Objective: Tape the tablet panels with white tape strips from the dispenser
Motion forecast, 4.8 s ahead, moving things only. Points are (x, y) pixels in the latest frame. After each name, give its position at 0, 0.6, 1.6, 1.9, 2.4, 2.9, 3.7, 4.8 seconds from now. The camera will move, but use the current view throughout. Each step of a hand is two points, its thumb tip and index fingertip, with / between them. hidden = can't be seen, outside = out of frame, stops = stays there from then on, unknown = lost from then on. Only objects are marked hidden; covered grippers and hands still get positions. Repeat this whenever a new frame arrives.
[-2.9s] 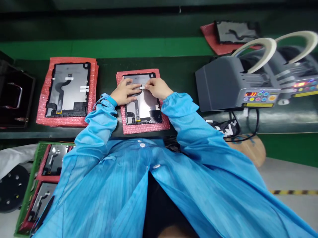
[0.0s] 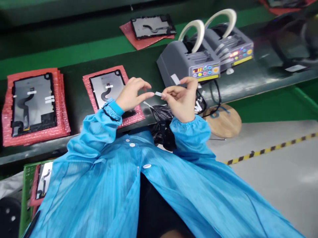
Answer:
tablet panel with black flex cable: (111, 95) (111, 95) (111, 95) (111, 95) (111, 95) (111, 95) (111, 95) (39, 106)
pink bubble wrap sheet: (113, 97) (113, 97) (113, 97) (113, 97) (113, 97) (113, 97) (113, 97) (44, 110)
white tape strip: (109, 87) (109, 87) (109, 87) (109, 87) (109, 87) (109, 87) (109, 87) (29, 95)
white tape strip: (175, 79) (138, 77) (131, 82) (132, 84) (126, 90) (126, 91) (126, 92) (47, 98)
white tape strip: (159, 94) (131, 92) (127, 95) (126, 96) (126, 96) (126, 96) (126, 96) (55, 101)
left hand: (152, 94)/(147, 93) (130, 91)/(126, 97) (123, 95)/(122, 99) (120, 91)/(119, 92) (120, 89)/(121, 93) (122, 89)/(121, 92) (107, 92)/(104, 91) (10, 110)/(7, 110)
right hand: (160, 93)/(179, 87) (131, 93)/(142, 83) (124, 93)/(131, 84) (126, 92)/(132, 86) (126, 89)/(130, 90) (128, 91)/(129, 93) (130, 89)/(134, 91) (54, 83)/(58, 82)

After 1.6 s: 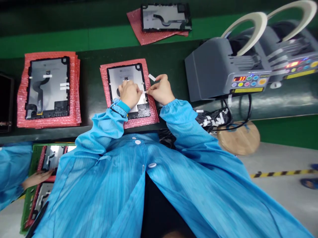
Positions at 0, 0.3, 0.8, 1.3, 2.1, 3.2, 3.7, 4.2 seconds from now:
tablet panel with black flex cable: (129, 91) (129, 91) (129, 91) (129, 91) (129, 91) (52, 90) (42, 89) (42, 89)
tablet panel with black flex cable: (166, 18) (166, 18) (166, 18) (166, 18) (166, 18) (166, 18) (93, 12) hidden
pink bubble wrap sheet: (129, 93) (129, 93) (129, 93) (129, 93) (129, 93) (56, 94) (43, 93) (43, 93)
pink bubble wrap sheet: (153, 28) (153, 28) (153, 28) (153, 28) (153, 28) (153, 28) (94, 30) hidden
white tape strip: (126, 80) (126, 80) (126, 80) (126, 80) (126, 80) (44, 77) stops
white tape strip: (152, 77) (153, 80) (145, 86) (144, 87) (143, 88) (61, 84) stops
white tape strip: (145, 92) (143, 92) (143, 92) (143, 92) (143, 92) (68, 87) (60, 87) (60, 87)
left hand: (140, 91)/(138, 95) (138, 87)/(137, 87) (138, 84)/(138, 88) (140, 84)/(138, 87) (124, 86)/(120, 83) (24, 91)/(21, 90) (86, 99)/(85, 96) (113, 74)/(110, 73)
right hand: (141, 89)/(150, 79) (144, 88)/(152, 82) (146, 86)/(150, 87) (146, 87)/(147, 89) (148, 86)/(152, 88) (70, 67)/(74, 67) (116, 21)/(119, 22) unknown

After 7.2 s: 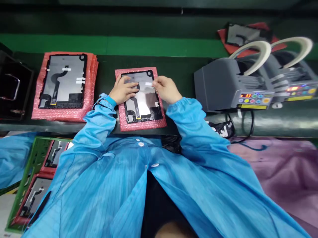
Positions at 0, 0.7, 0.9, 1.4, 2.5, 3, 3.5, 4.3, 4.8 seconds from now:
white tape strip: (149, 84) (138, 85) (139, 85) (138, 86) (138, 86) (138, 86) (138, 86) hidden hidden
white tape strip: (239, 113) (239, 113) (239, 113) (239, 113) (273, 114) (201, 87) (181, 80) (168, 84) (162, 90)
white tape strip: hidden hidden hidden hidden (238, 109) (177, 103) (162, 95) (155, 97) (154, 98)
left hand: (135, 95)/(138, 91) (135, 96)/(139, 89) (135, 95)/(139, 89) (139, 94)/(142, 87) (171, 105)/(168, 102) (181, 101)/(168, 103) (159, 93)/(154, 97) (152, 97)/(149, 100) (152, 87)/(148, 90)
right hand: (150, 83)/(152, 89) (140, 85)/(140, 88) (140, 85)/(142, 86) (211, 100)/(200, 111) (248, 108)/(253, 113) (177, 100)/(193, 94) (160, 92)/(174, 83) (153, 95)/(162, 86) (159, 90)/(164, 93)

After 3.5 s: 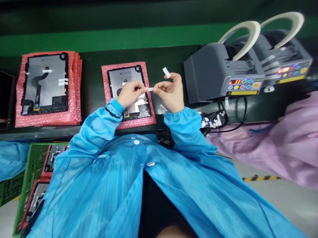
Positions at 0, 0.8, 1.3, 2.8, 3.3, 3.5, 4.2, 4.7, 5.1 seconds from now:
tablet panel with black flex cable: (129, 93) (129, 93) (129, 93) (129, 93) (130, 94) (128, 93) (45, 86) stops
pink bubble wrap sheet: (129, 95) (129, 95) (129, 95) (129, 95) (130, 96) (129, 96) (48, 90) (43, 89) (43, 89)
white tape strip: (126, 83) hidden hidden hidden (126, 83) (124, 82) (44, 72) (41, 73) (41, 73)
white tape strip: (166, 72) (156, 77) (149, 84) (144, 88) (143, 89) (142, 87) (63, 79) (60, 80) (60, 80)
white tape strip: (150, 89) (145, 92) (144, 93) (144, 93) (143, 93) (142, 91) (63, 82) (60, 83) (60, 83)
white tape strip: (227, 101) (227, 101) (227, 101) (227, 101) (227, 101) (227, 101) (227, 101) (228, 99) (220, 101)
left hand: (147, 88)/(142, 93) (141, 92)/(139, 96) (140, 82)/(137, 85) (140, 89)/(137, 89) (107, 95)/(105, 97) (107, 96)/(108, 95) (22, 90)/(10, 84) (126, 92)/(127, 92) (124, 98)/(127, 93)
right hand: (148, 86)/(161, 75) (143, 90)/(152, 80) (147, 84)/(152, 88) (147, 90)/(145, 90) (148, 89)/(148, 91) (143, 82)/(148, 86) (83, 96)/(83, 92) (236, 96)/(223, 105) (221, 101)/(218, 109)

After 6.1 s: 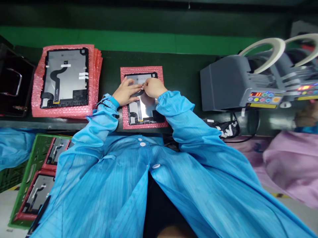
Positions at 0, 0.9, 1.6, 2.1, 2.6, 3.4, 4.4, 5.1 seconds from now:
white tape strip: (243, 112) (252, 109) (280, 112) (214, 90) (183, 83) (171, 85) (161, 94) (158, 95)
white tape strip: hidden hidden (246, 107) (185, 106) (164, 98) (158, 99) stops
left hand: (139, 99)/(143, 91) (164, 109)/(165, 107) (170, 106)/(168, 105) (188, 105)/(176, 103) (163, 96)/(156, 100) (155, 98)/(152, 101) (156, 91)/(153, 95) (153, 93)/(150, 95)
right hand: (143, 86)/(144, 90) (254, 110)/(244, 115) (251, 110)/(263, 116) (186, 106)/(202, 97) (164, 96)/(175, 87) (156, 95)/(165, 88) (161, 93)/(164, 95) (159, 93)/(160, 95)

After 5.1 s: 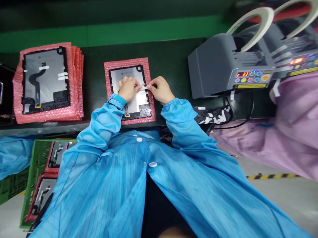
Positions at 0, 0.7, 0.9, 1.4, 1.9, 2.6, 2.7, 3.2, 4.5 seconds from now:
tablet panel with black flex cable: (130, 93) (130, 93) (130, 93) (130, 93) (132, 95) (45, 88) (44, 89) (46, 94) (104, 85)
pink bubble wrap sheet: (130, 92) (130, 92) (130, 92) (130, 92) (133, 97) (49, 90) (47, 92) (49, 96) (105, 89)
stack of panels in pink bubble wrap: (49, 85) (49, 85) (49, 85) (49, 85) (49, 85) (49, 85) (49, 85) (52, 99) (108, 92)
white tape strip: (127, 83) (127, 83) (127, 83) (127, 83) (128, 81) (48, 72) (49, 73) (53, 77) (116, 67)
white tape strip: (145, 88) (145, 89) (146, 89) (143, 89) (147, 86) (71, 79) (71, 80) (73, 86) (119, 95)
white tape strip: (144, 93) (144, 93) (144, 93) (144, 93) (148, 90) (71, 83) (73, 84) (74, 90) (117, 98)
left hand: (140, 86)/(137, 90) (140, 89)/(138, 92) (139, 89)/(137, 90) (118, 87)/(114, 86) (110, 96)/(108, 93) (5, 98)/outside outside (40, 113)/(42, 107) unknown
right hand: (146, 87)/(147, 88) (143, 87)/(147, 90) (147, 88)/(148, 89) (152, 87)/(150, 85) (140, 81)/(141, 81) (70, 56)/(80, 63) (69, 43)/(80, 54) (41, 56)/(53, 66) (136, 40)/(135, 52)

